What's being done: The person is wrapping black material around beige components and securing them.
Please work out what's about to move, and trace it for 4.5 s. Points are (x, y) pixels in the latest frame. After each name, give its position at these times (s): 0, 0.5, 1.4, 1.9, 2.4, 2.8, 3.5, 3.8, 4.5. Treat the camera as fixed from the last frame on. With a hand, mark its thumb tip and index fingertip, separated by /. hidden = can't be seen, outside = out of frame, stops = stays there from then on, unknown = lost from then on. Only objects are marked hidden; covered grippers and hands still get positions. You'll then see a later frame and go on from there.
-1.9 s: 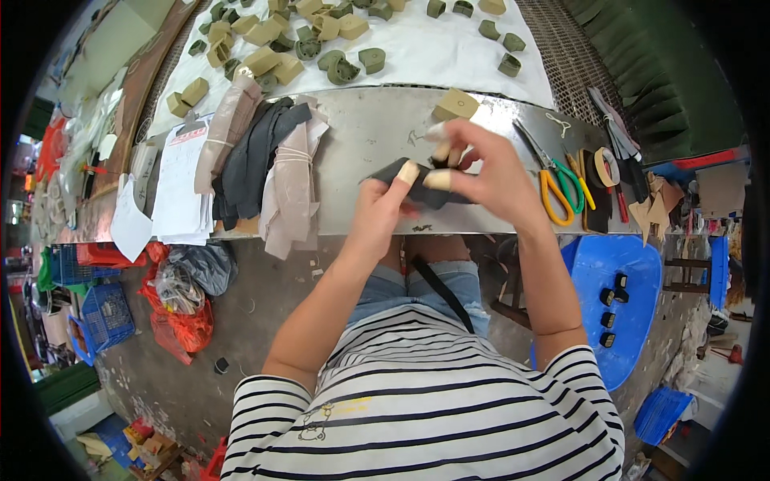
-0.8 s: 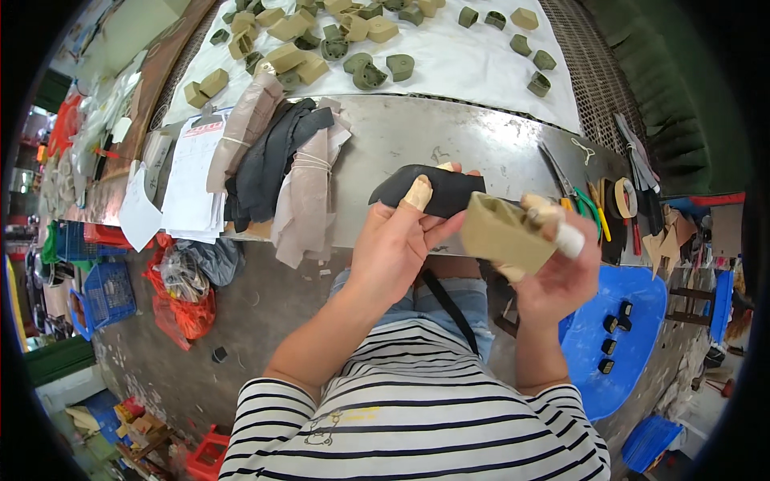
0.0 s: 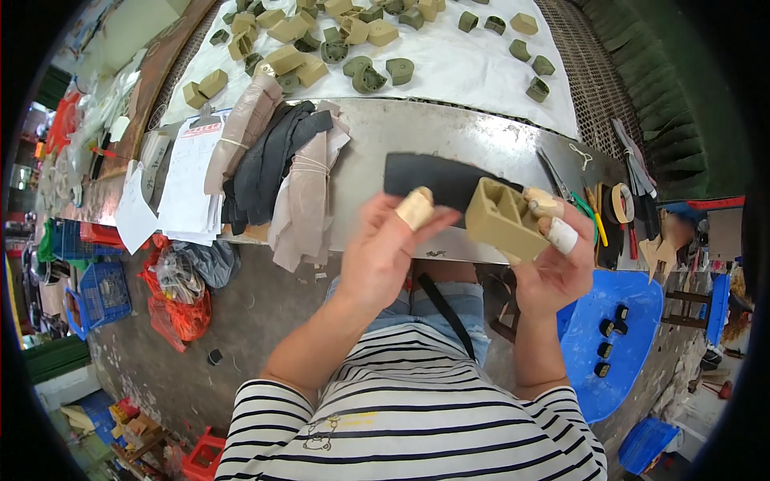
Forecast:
beige plastic heel block: (507, 220) (487, 202) (481, 199) (449, 196) (456, 192) (470, 180) (464, 188) stops
black fabric strip: (448, 182) (473, 164) (464, 178) (461, 166) (431, 204) (462, 164) (477, 179) (480, 188) (475, 182)
left hand: (401, 199)/(440, 182) (440, 211)/(449, 174) (460, 212)/(458, 162) (445, 224)/(435, 147) (471, 231)/(420, 147) (469, 201)/(444, 131) (456, 224)/(465, 151) (451, 223)/(467, 158) (456, 231)/(457, 159)
right hand: (505, 241)/(541, 222) (499, 228)/(524, 205) (482, 226)/(520, 186) (532, 207)/(495, 188) (494, 226)/(499, 207) (497, 224)/(496, 195) (499, 220)/(515, 199) (472, 218)/(489, 188) (489, 218)/(515, 219)

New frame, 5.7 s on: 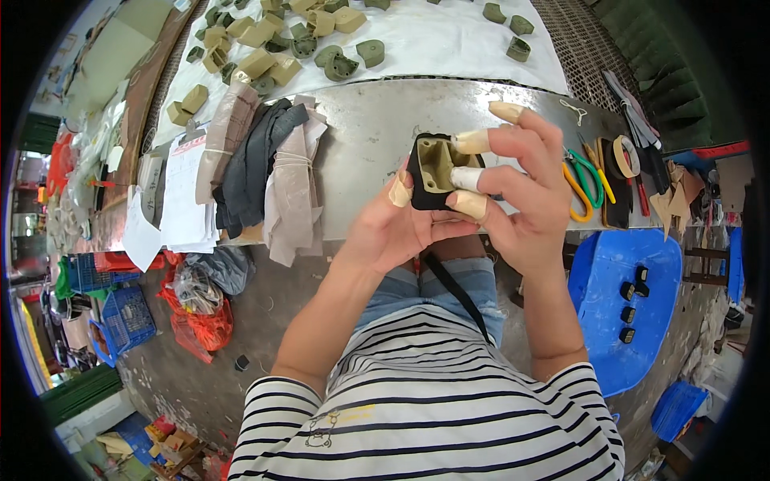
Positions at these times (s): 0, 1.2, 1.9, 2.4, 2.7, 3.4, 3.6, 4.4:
beige plastic heel block: (444, 170) (429, 168) (421, 171) (430, 182) (432, 160) (438, 223) (432, 225) (413, 186)
black fabric strip: (422, 183) (404, 179) (398, 179) (402, 186) (402, 166) (412, 217) (405, 221) (387, 188)
left hand: (399, 168)/(448, 150) (403, 203)/(400, 123) (402, 209)/(391, 124) (412, 223)/(406, 132) (428, 205)/(403, 118) (405, 170)/(456, 193) (393, 167)/(444, 188) (363, 136)/(418, 137)
right hand: (460, 195)/(477, 177) (432, 188)/(442, 137) (456, 168)/(439, 140) (469, 144)/(445, 136) (433, 199)/(451, 126) (450, 165)/(432, 160) (439, 185)/(420, 175) (436, 181)/(416, 137)

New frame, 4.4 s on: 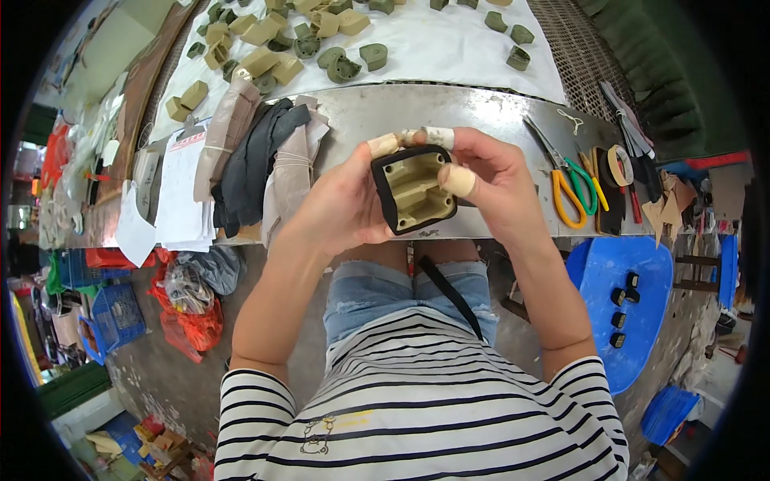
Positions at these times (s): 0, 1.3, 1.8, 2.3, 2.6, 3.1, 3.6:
beige plastic heel block: (416, 189) (425, 174) (446, 151) (449, 157) (456, 155) (451, 204) (450, 185)
black fabric strip: (390, 190) (405, 170) (432, 170) (423, 161) (430, 156) (421, 201) (422, 192)
left hand: (368, 138)/(422, 141) (370, 135)/(423, 142) (446, 191)/(414, 129) (436, 176)/(427, 122) (449, 178)/(428, 109) (434, 243)/(446, 155) (443, 224)/(441, 138)
right hand: (440, 184)/(421, 141) (411, 201)/(426, 135) (449, 179)/(470, 125) (470, 170)/(467, 130) (474, 168)/(479, 134) (489, 149)/(451, 155) (480, 149)/(457, 135)

